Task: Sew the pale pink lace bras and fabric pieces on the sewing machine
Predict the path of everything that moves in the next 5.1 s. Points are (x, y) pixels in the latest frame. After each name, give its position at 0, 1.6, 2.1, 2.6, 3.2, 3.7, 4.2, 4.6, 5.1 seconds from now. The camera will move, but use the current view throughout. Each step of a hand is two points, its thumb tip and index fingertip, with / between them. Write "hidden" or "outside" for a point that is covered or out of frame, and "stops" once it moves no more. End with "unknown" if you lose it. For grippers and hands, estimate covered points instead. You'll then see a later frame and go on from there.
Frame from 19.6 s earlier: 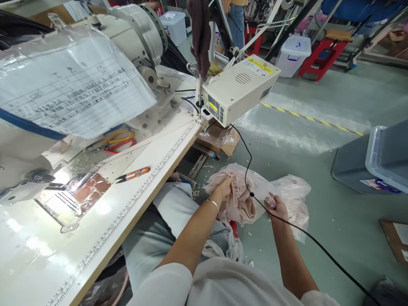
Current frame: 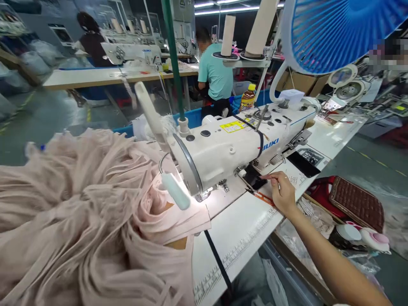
orange thread snips: (263, 198) (263, 198) (263, 198) (263, 198) (263, 198) (280, 185) (279, 179) stops
pale pink fabric piece: (186, 221) (186, 221) (186, 221) (186, 221) (186, 221) (186, 221) (186, 221) (205, 212) (202, 215)
right hand: (273, 179)/(266, 180) (262, 178)/(254, 175) (276, 176)/(266, 175) (268, 178)/(257, 178) (274, 185)/(269, 185) (288, 190)/(286, 190) (255, 197)/(250, 195) (219, 191)/(213, 185) (226, 195)/(222, 198)

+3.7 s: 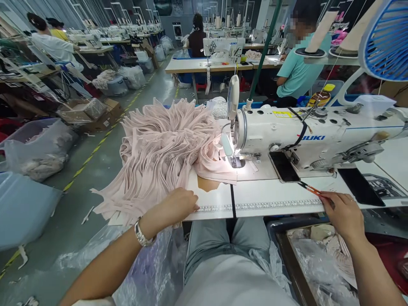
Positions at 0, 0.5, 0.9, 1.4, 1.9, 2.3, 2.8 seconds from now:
pale pink fabric piece: (220, 172) (220, 172) (235, 173) (233, 173) (237, 171) (235, 170) (235, 174)
left hand: (198, 204)/(193, 206) (220, 178)/(224, 179) (221, 169)/(225, 170) (213, 175)/(220, 170) (235, 178)/(239, 173) (230, 177)/(235, 170) (229, 178)/(239, 172)
right hand: (319, 195)/(317, 196) (280, 182)/(275, 180) (251, 167)/(247, 162) (255, 172)/(251, 174) (247, 170)/(243, 171) (242, 167)/(241, 170) (241, 172)/(240, 171)

